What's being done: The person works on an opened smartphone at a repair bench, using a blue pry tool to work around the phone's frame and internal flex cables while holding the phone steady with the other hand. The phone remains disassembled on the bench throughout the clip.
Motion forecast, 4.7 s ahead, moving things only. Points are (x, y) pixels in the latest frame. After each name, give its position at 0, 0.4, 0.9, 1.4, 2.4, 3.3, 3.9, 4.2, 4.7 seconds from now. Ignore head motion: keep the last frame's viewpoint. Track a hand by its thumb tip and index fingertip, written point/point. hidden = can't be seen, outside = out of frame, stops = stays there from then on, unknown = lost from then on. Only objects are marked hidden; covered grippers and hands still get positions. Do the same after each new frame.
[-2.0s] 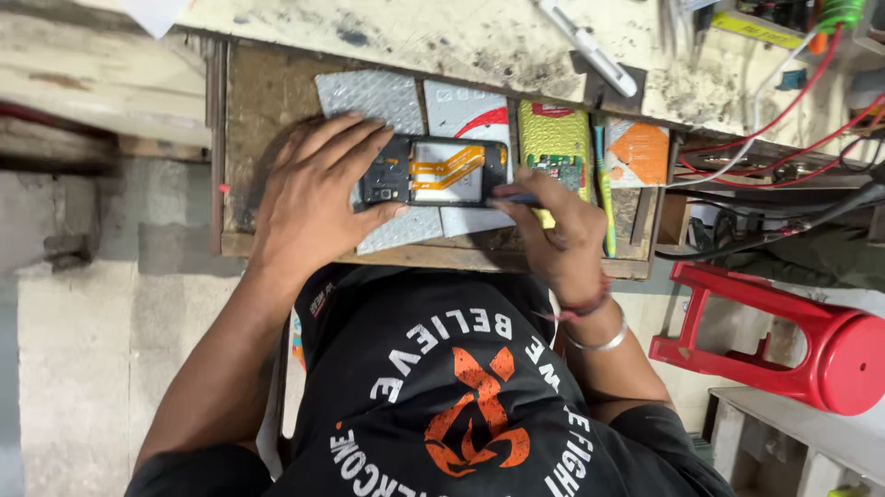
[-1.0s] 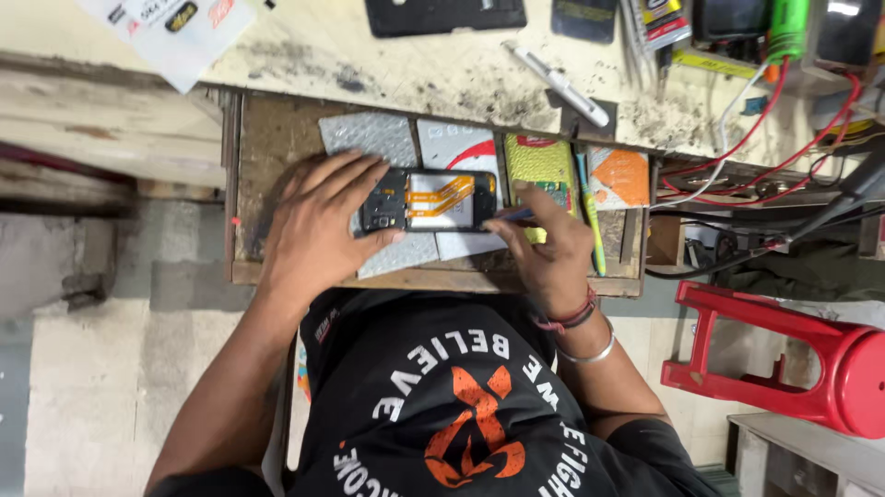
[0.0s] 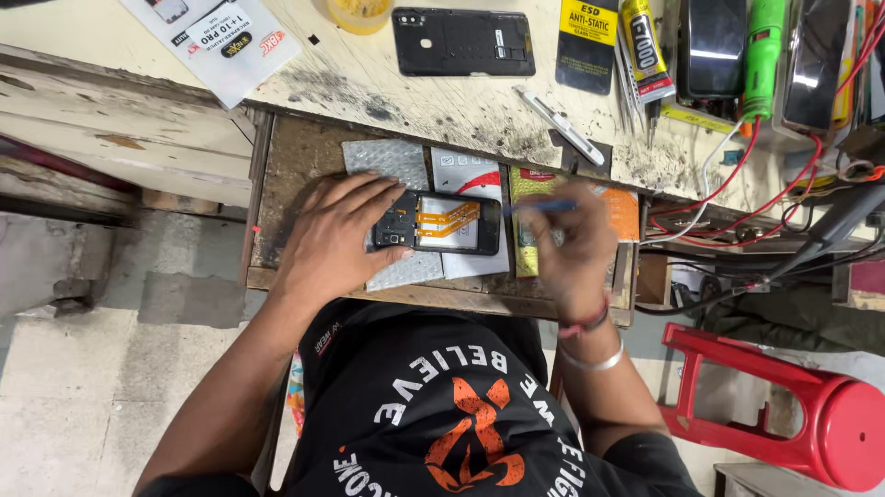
blue precision screwdriver: (545, 206) (524, 75) (522, 74) (457, 227) (428, 228) (425, 230) (429, 231) (526, 241) (550, 258)
left hand: (406, 255)/(399, 185) (409, 255)/(399, 186) (410, 257)/(400, 186) (402, 237)/(396, 197) (381, 223)/(383, 213) (386, 222)/(386, 214) (403, 235)/(397, 201) (411, 257)/(405, 199) (418, 265)/(411, 200)
right hand: (522, 209)/(559, 186) (515, 74)/(548, 72) (513, 74)/(544, 74) (456, 228)/(474, 224) (429, 232)/(442, 230) (429, 233)/(443, 231) (435, 231)/(446, 228) (519, 243)/(553, 232) (542, 258)/(584, 241)

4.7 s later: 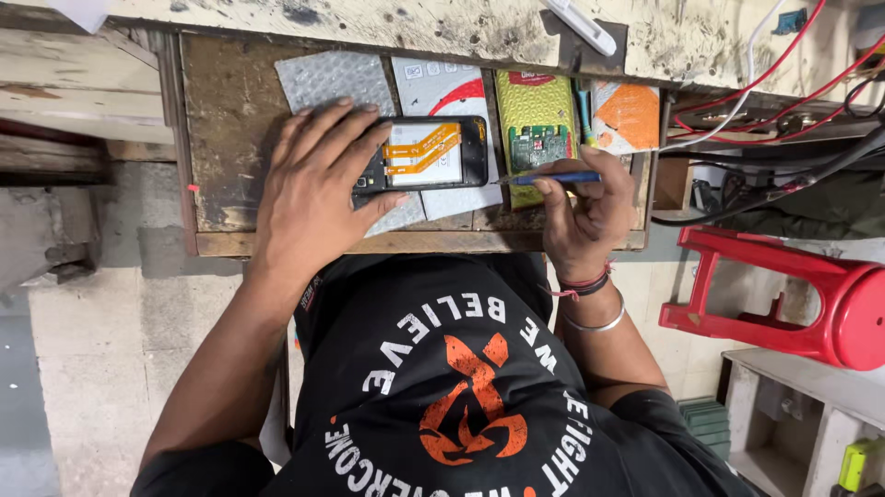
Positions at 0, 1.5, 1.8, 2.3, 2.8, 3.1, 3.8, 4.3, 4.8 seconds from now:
blue precision screwdriver: (550, 178) (514, 164) (514, 167) (517, 163) (533, 139) outside (512, 30) (454, 110) (487, 100)
left hand: (402, 201)/(383, 126) (401, 192)/(380, 124) (402, 191)/(382, 121) (403, 189)/(383, 121) (406, 188)/(386, 121) (407, 188)/(388, 121) (402, 170)/(384, 116) (383, 155)/(374, 138) (375, 154)/(374, 139)
right hand: (542, 179)/(590, 155) (503, 170)/(517, 142) (501, 173)/(527, 136) (500, 172)/(525, 136) (513, 145)/(548, 117) outside (503, 21)/(547, 7) (450, 105)/(484, 86) (459, 106)/(470, 72)

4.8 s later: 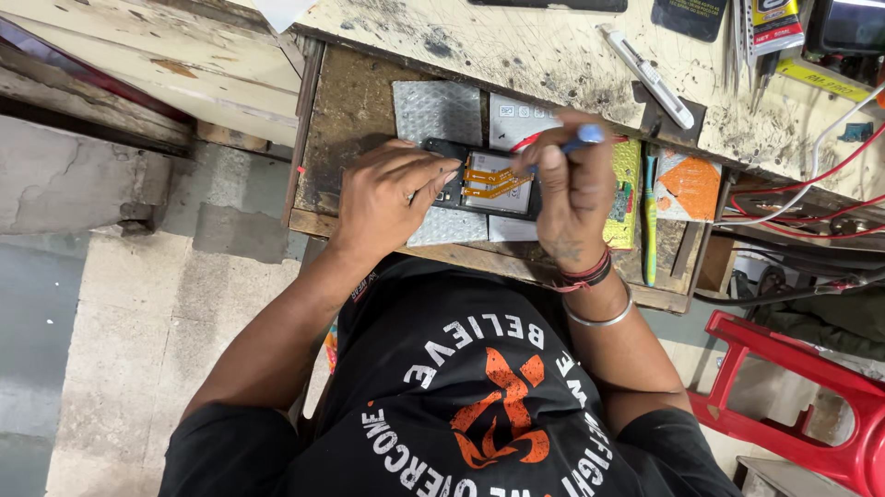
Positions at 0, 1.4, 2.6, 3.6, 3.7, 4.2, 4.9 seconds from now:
blue precision screwdriver: (564, 146) (474, 187) (451, 191) (460, 192) (459, 194) (447, 198) (445, 198)
left hand: (449, 174)/(451, 161) (435, 181)/(447, 168) (434, 182)/(433, 178) (430, 170)/(423, 162) (430, 170)/(421, 165) (425, 171)/(416, 171) (430, 177)/(414, 164)
right hand: (538, 146)/(555, 120) (460, 191)/(463, 178) (448, 198)/(453, 174) (461, 192)/(441, 160) (460, 192)/(440, 162) (457, 195)/(438, 169) (456, 196)/(436, 173)

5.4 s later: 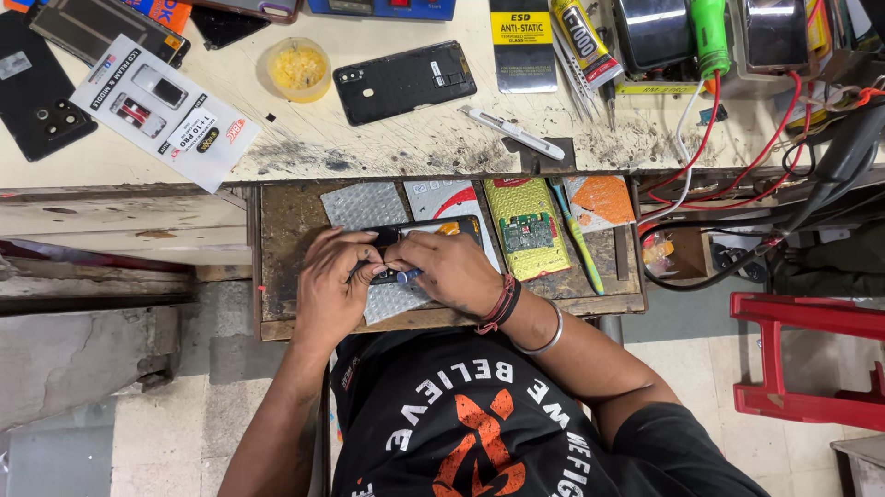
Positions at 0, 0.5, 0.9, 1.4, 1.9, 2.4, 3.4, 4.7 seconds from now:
blue precision screwdriver: (405, 275) (403, 280) (403, 278) (402, 276) (400, 280) (405, 271) (426, 263) (465, 264)
left hand: (386, 262)/(372, 256) (386, 261)/(372, 254) (384, 259)/(369, 253) (383, 258)/(369, 254) (382, 257)/(369, 253) (376, 256)/(373, 252) (381, 258)/(378, 252) (396, 258)/(396, 249)
right hand: (417, 273)/(393, 257) (405, 274)/(393, 259) (408, 282)/(389, 252) (413, 279)/(387, 253) (407, 285)/(387, 252) (412, 275)/(399, 258) (406, 271)/(397, 254) (452, 269)/(457, 262)

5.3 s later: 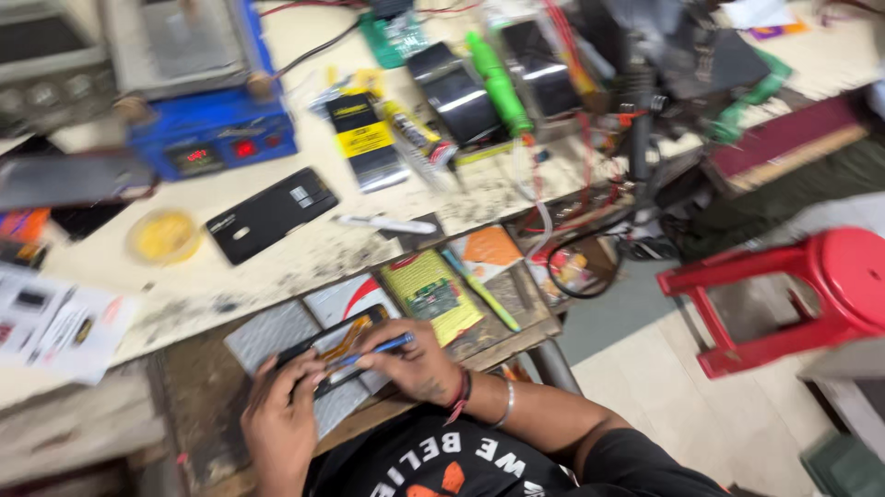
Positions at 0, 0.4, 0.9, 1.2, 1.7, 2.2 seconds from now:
blue precision screwdriver: (373, 351) (368, 353) (382, 359) (384, 362) (389, 359) (448, 307)
left hand: (313, 372)/(312, 366) (312, 368)/(311, 363) (332, 369)/(329, 368) (334, 368)/(335, 366) (344, 368)/(341, 365) (358, 368)/(335, 337)
right hand: (363, 360)/(365, 350) (359, 363)/(361, 353) (372, 366)/(375, 358) (374, 369)/(377, 360) (378, 366)/(382, 359) (434, 314)/(448, 280)

